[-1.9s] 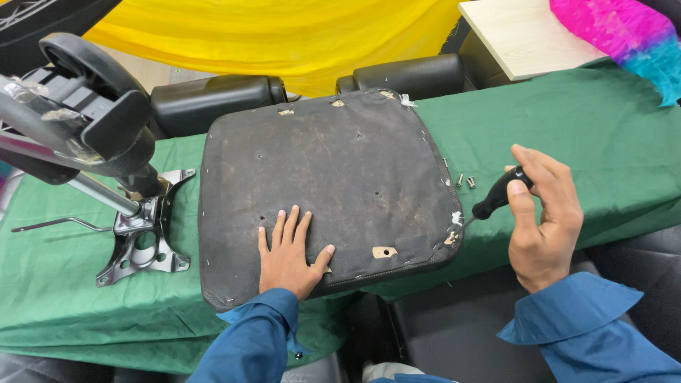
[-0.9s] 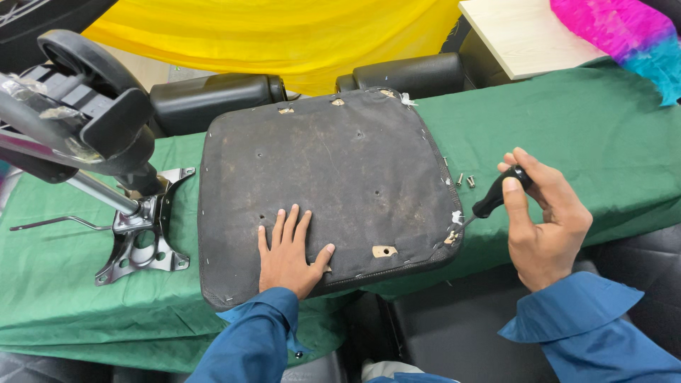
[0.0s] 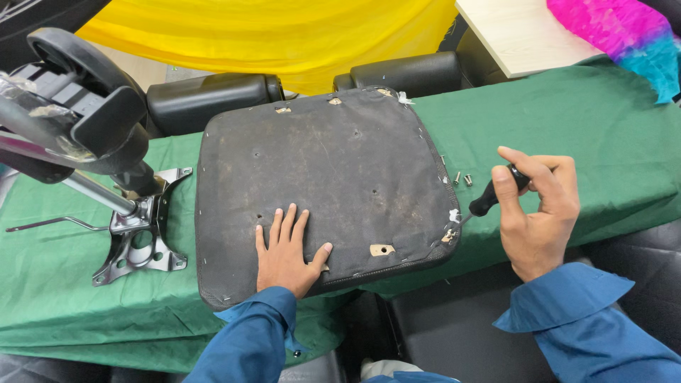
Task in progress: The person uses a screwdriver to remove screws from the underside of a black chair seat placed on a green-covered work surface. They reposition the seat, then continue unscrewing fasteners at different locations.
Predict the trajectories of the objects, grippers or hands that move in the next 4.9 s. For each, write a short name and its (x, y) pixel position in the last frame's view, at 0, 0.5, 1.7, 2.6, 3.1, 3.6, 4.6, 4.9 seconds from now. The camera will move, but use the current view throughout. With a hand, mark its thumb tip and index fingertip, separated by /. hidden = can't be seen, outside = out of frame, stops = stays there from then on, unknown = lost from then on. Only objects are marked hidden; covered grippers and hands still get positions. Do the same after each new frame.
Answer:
right hand: (497, 170)/(504, 149) (493, 176)/(499, 156) (497, 171)/(499, 146) (489, 176)/(494, 154) (486, 175)/(491, 159) (502, 175)/(496, 147) (482, 170)/(493, 156) (515, 175)/(508, 145)

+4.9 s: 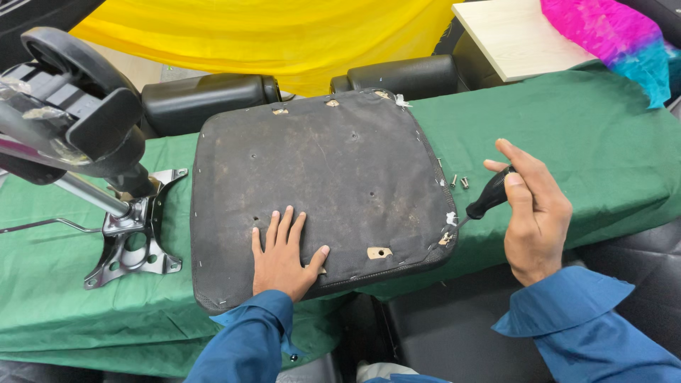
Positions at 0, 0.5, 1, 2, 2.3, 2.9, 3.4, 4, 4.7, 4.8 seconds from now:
right hand: (512, 180)/(506, 150) (499, 167)/(484, 152) (485, 172)/(489, 155) (517, 190)/(506, 151) (484, 177)/(487, 159) (486, 178)/(494, 159) (489, 178)/(492, 155) (486, 179)/(490, 158) (483, 180)/(487, 163) (494, 175)/(488, 154)

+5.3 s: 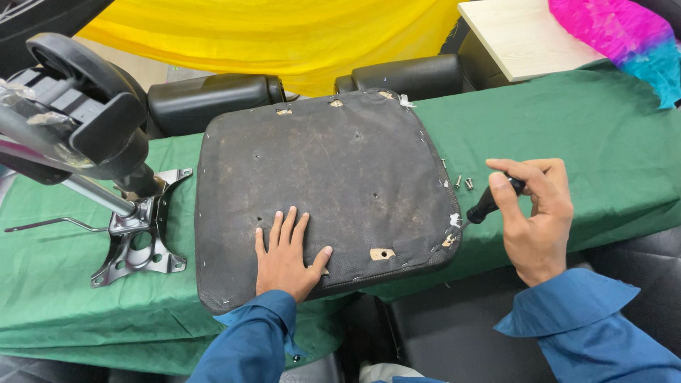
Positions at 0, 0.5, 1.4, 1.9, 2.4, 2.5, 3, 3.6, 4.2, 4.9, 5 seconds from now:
right hand: (495, 178)/(493, 162) (490, 181)/(492, 165) (507, 191)/(499, 156) (494, 177)/(493, 154) (489, 180)/(492, 162) (508, 181)/(501, 156) (484, 183)/(494, 163) (483, 179)/(491, 160) (488, 180)/(495, 162) (490, 180)/(493, 161) (481, 178)/(488, 163)

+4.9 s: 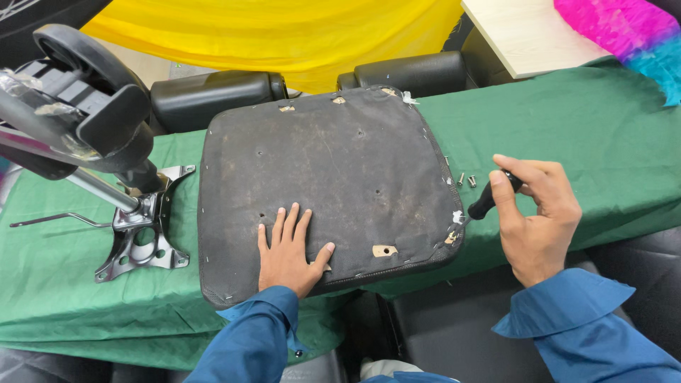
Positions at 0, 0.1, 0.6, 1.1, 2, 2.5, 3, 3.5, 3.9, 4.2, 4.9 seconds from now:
right hand: (496, 177)/(500, 158) (487, 175)/(494, 160) (511, 180)/(506, 147) (513, 178)/(497, 151) (519, 180)/(508, 148) (506, 172)/(502, 152) (495, 176)/(501, 159) (503, 173)/(500, 150) (523, 184)/(513, 153) (505, 177)/(507, 154) (483, 176)/(490, 155)

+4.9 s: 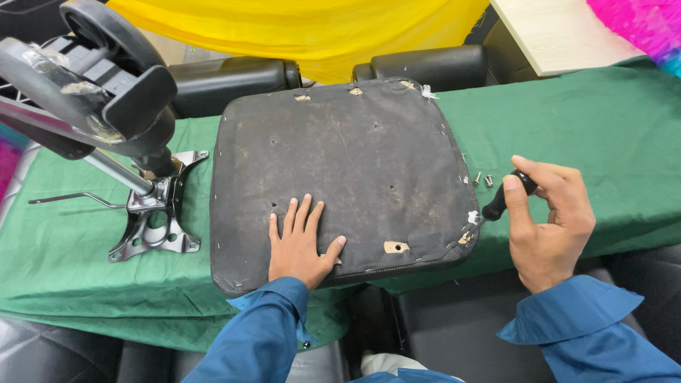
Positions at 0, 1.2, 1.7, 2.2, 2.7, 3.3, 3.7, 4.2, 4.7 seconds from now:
right hand: (508, 177)/(518, 155) (514, 172)/(511, 148) (520, 177)/(511, 147) (500, 169)/(508, 154) (508, 177)/(508, 153) (512, 174)/(510, 152) (524, 175)/(515, 151) (508, 165)/(510, 151) (516, 170)/(522, 152)

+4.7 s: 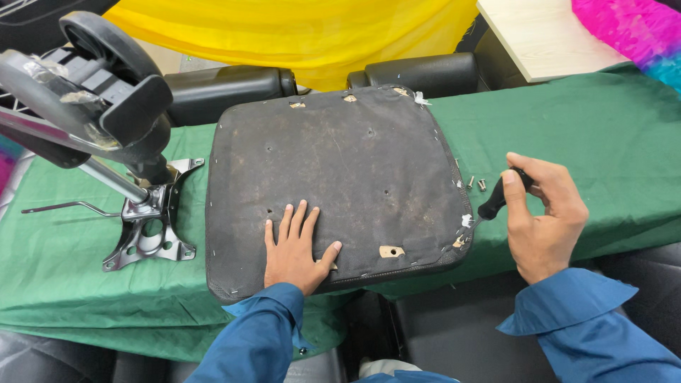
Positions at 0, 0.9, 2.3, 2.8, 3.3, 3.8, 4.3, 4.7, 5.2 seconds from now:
right hand: (508, 172)/(513, 154) (505, 172)/(507, 154) (504, 171)/(501, 155) (499, 170)/(501, 153) (512, 176)/(505, 151) (507, 177)/(506, 153) (482, 177)/(492, 156) (497, 178)/(496, 151) (490, 173)/(496, 153)

